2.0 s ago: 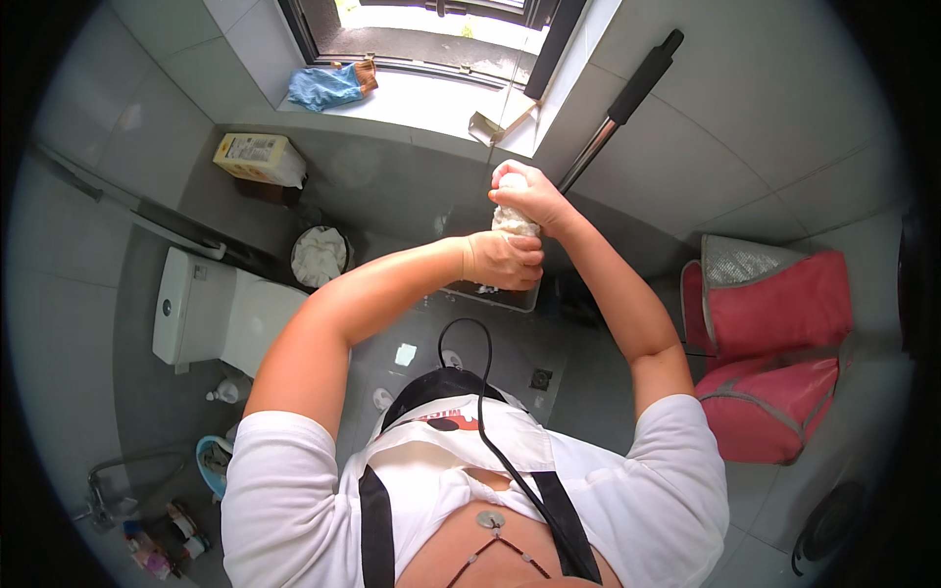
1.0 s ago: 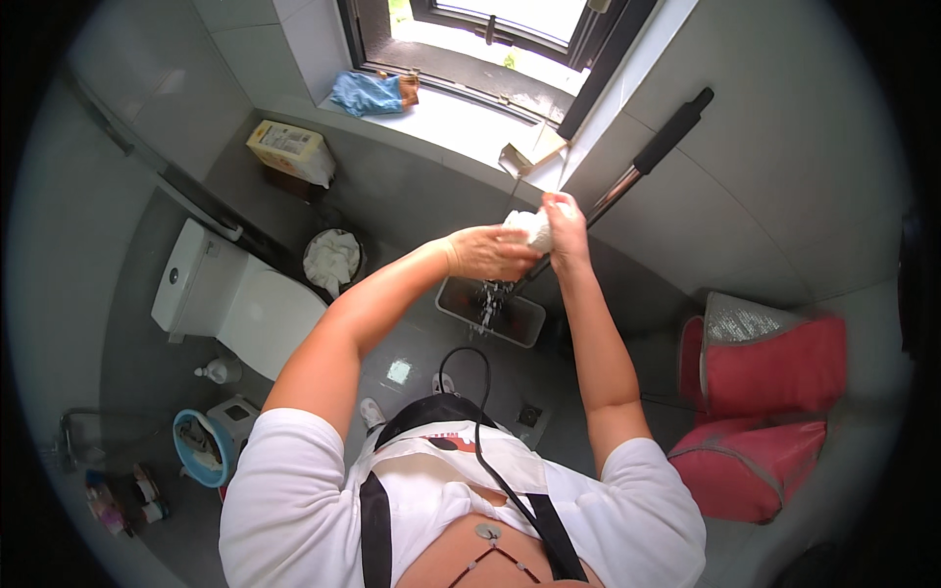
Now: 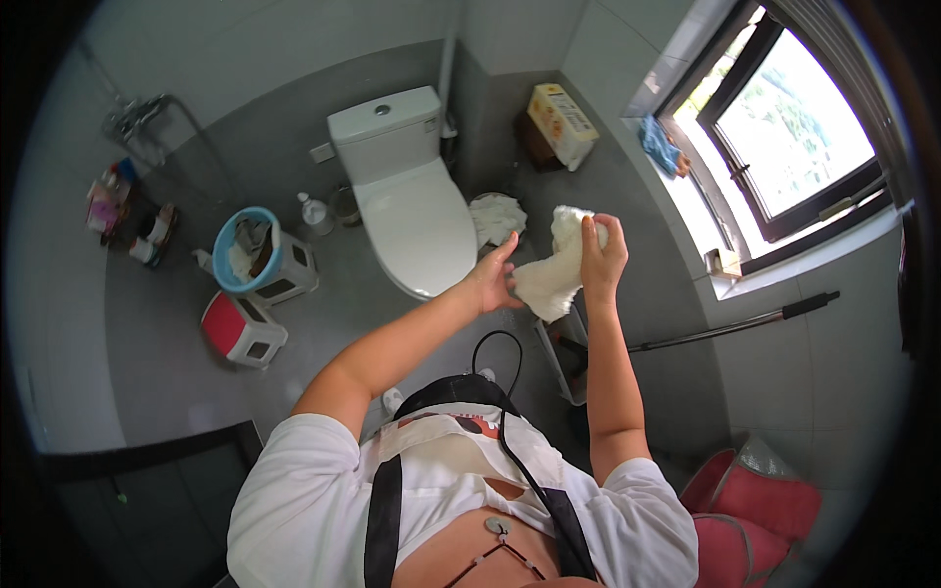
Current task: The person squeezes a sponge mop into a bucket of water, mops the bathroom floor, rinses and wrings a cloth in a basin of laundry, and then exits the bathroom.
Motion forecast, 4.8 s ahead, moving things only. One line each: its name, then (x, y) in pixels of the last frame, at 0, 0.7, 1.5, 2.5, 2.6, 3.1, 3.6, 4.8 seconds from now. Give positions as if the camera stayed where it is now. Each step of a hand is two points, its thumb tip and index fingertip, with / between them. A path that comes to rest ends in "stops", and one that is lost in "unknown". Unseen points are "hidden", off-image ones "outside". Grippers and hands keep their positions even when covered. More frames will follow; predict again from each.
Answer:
white cloth: (557, 269) (454, 310) (635, 422) (707, 466) (708, 455) (706, 386) (692, 354) (715, 370)
left hand: (512, 231)/(513, 253) (447, 265)/(468, 262) (642, 384)/(653, 376) (679, 488)/(679, 495) (677, 474)/(674, 477) (680, 392)/(682, 394) (703, 312)/(704, 324) (731, 354)/(734, 355)
right hand: (590, 220)/(596, 221) (494, 295)/(486, 294) (629, 440)/(654, 449) (733, 455)/(730, 444) (734, 441)/(734, 430) (724, 370)/(723, 372) (725, 349)/(731, 349) (723, 362)/(722, 355)

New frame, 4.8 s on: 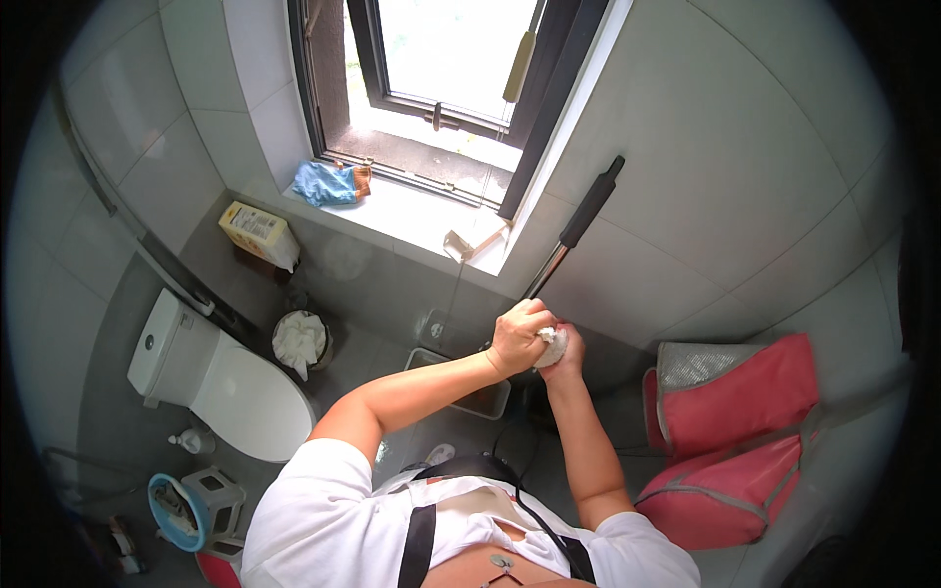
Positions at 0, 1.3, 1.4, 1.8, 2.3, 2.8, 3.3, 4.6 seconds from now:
white cloth: (550, 347) (282, 484) (252, 520) (205, 583) hidden (168, 568) (164, 580) (182, 517)
left hand: (546, 329)/(551, 326) (211, 460)/(219, 457) (179, 496)/(188, 493) outside unknown
right hand: (562, 319)/(554, 314) (309, 442)/(297, 426) (266, 484)/(255, 470) outside/(182, 570) unknown

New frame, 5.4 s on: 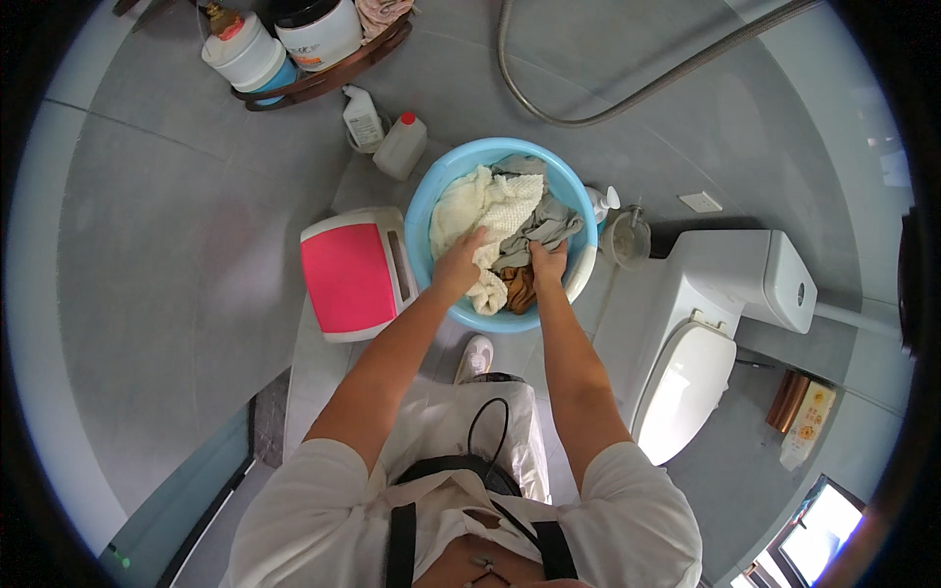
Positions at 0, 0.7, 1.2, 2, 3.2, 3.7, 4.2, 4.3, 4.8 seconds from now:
white cloth: (478, 218) (469, 223) (457, 230) stops
bundle of grey and brown clothes: (537, 240) (572, 241) (522, 241) stops
frosted glass door with black frame: (184, 522) (184, 522) (184, 522) (184, 522) (184, 522) (104, 513) (111, 530) (112, 533) (109, 523)
left hand: (474, 268)/(479, 229) (496, 295)/(495, 269) (436, 342)/(442, 327) (215, 534)/(197, 513) (145, 549)/(131, 543) (125, 507)/(105, 507) (130, 518)/(106, 518) (131, 518)/(107, 517) (149, 497)/(123, 498)
right hand: (530, 242)/(559, 229) (594, 252)/(604, 238) (532, 312)/(554, 293) (286, 461)/(266, 414) (159, 582)/(134, 561) outside/(146, 571) (164, 580)/(142, 562) (159, 575)/(137, 557) (152, 575)/(129, 558)

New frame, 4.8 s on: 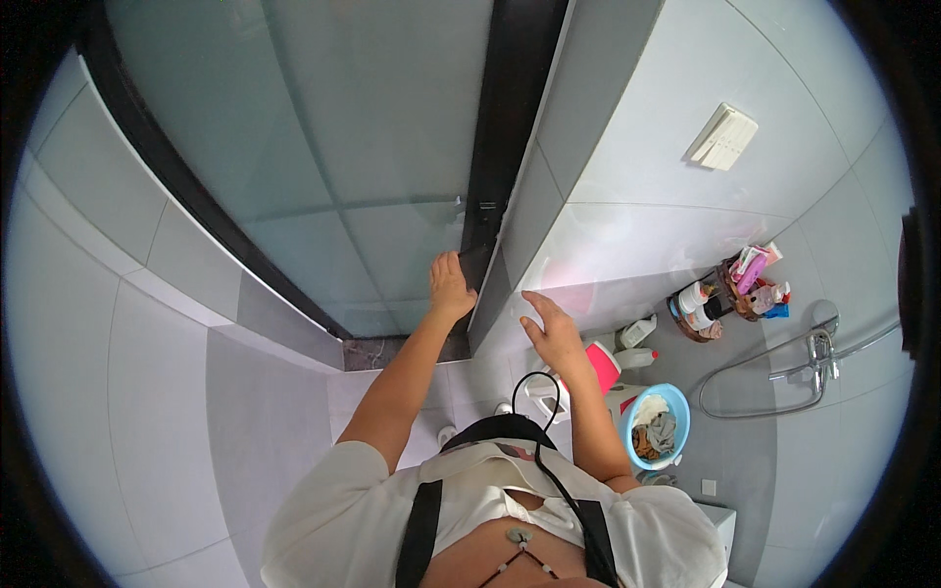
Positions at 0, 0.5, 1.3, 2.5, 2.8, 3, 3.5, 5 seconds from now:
frosted glass door with black frame: (335, 184) (346, 162) (336, 202) (352, 411) (352, 411) (352, 411) (211, 345) (232, 404)
left hand: (470, 287)/(454, 251) (453, 293)/(448, 266) (447, 349)/(440, 326) (567, 300)/(569, 285) (515, 323)/(512, 308) (465, 370)/(456, 354) (416, 463)/(399, 461) (484, 348)/(486, 352)
right hand: (528, 321)/(530, 294) (562, 289)/(561, 260) (640, 227)/(643, 200) (679, 172)/(683, 146) (673, 159)/(664, 143) (511, 292)/(497, 287) (402, 436)/(385, 428) (442, 385)/(441, 400)

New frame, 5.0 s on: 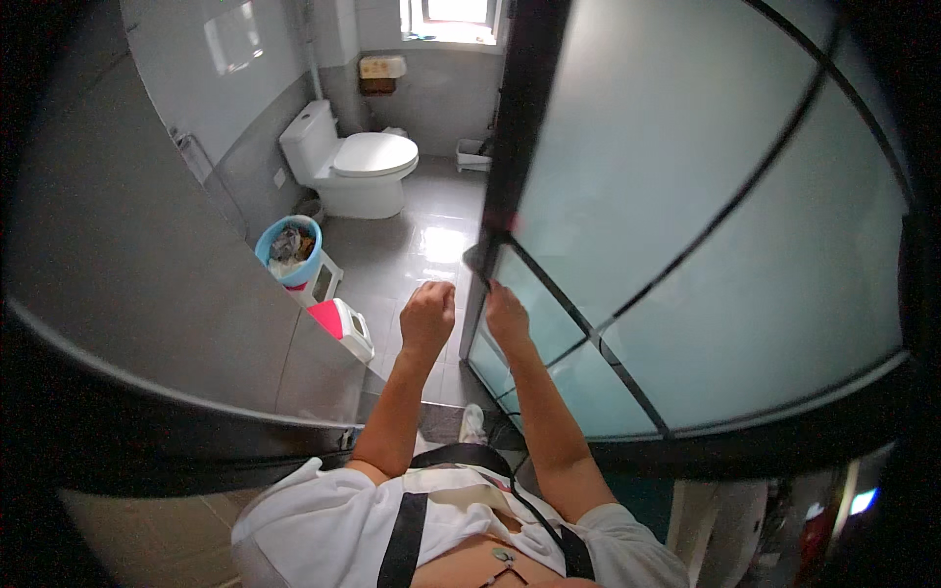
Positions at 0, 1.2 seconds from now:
frosted glass door with black frame: (676, 243) (559, 312)
left hand: (450, 294)/(449, 292) (392, 468)/(394, 460)
right hand: (489, 296)/(492, 285) (420, 433)/(423, 411)

